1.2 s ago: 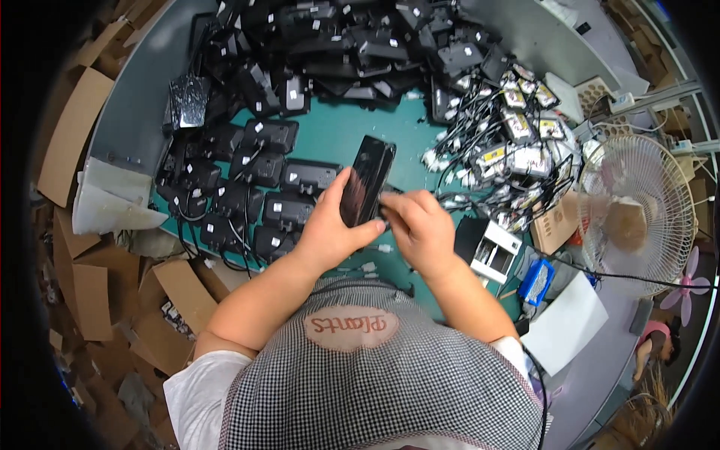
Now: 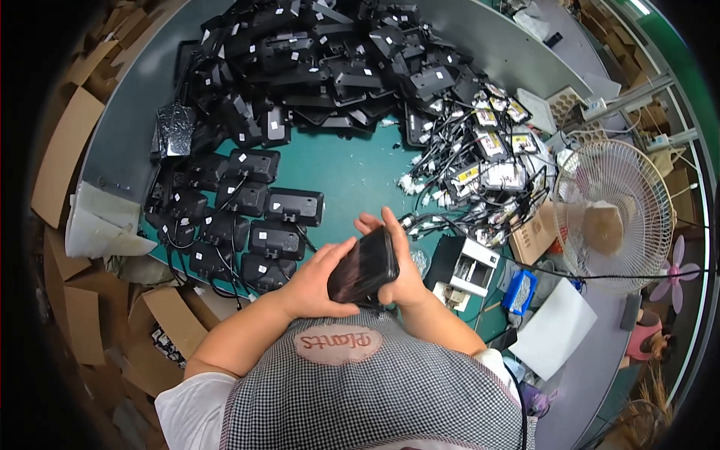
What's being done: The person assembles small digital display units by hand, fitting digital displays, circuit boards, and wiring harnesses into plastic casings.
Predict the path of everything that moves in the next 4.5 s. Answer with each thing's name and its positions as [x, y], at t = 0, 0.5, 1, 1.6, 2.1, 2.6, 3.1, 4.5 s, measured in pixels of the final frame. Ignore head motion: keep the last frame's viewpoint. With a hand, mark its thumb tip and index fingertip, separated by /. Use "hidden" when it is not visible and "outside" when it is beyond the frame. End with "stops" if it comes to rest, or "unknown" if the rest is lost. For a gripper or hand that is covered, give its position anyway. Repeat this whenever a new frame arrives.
black display unit with cable: [363, 267] [376, 258] [362, 234] [326, 186] [305, 169] [307, 171] stops
left hand: [354, 315]/[354, 241] [363, 316]/[360, 240] [349, 250]/[328, 226] [326, 217]/[321, 209] [289, 190]/[285, 179] [315, 203]/[310, 175] [376, 189]/[354, 159] [408, 226]/[407, 196]
right hand: [389, 305]/[387, 204] [406, 251]/[391, 200] [422, 209]/[387, 215] [338, 206]/[346, 186] [319, 176]/[316, 161] [384, 175]/[385, 168] [461, 198]/[460, 192] [467, 202]/[464, 194]

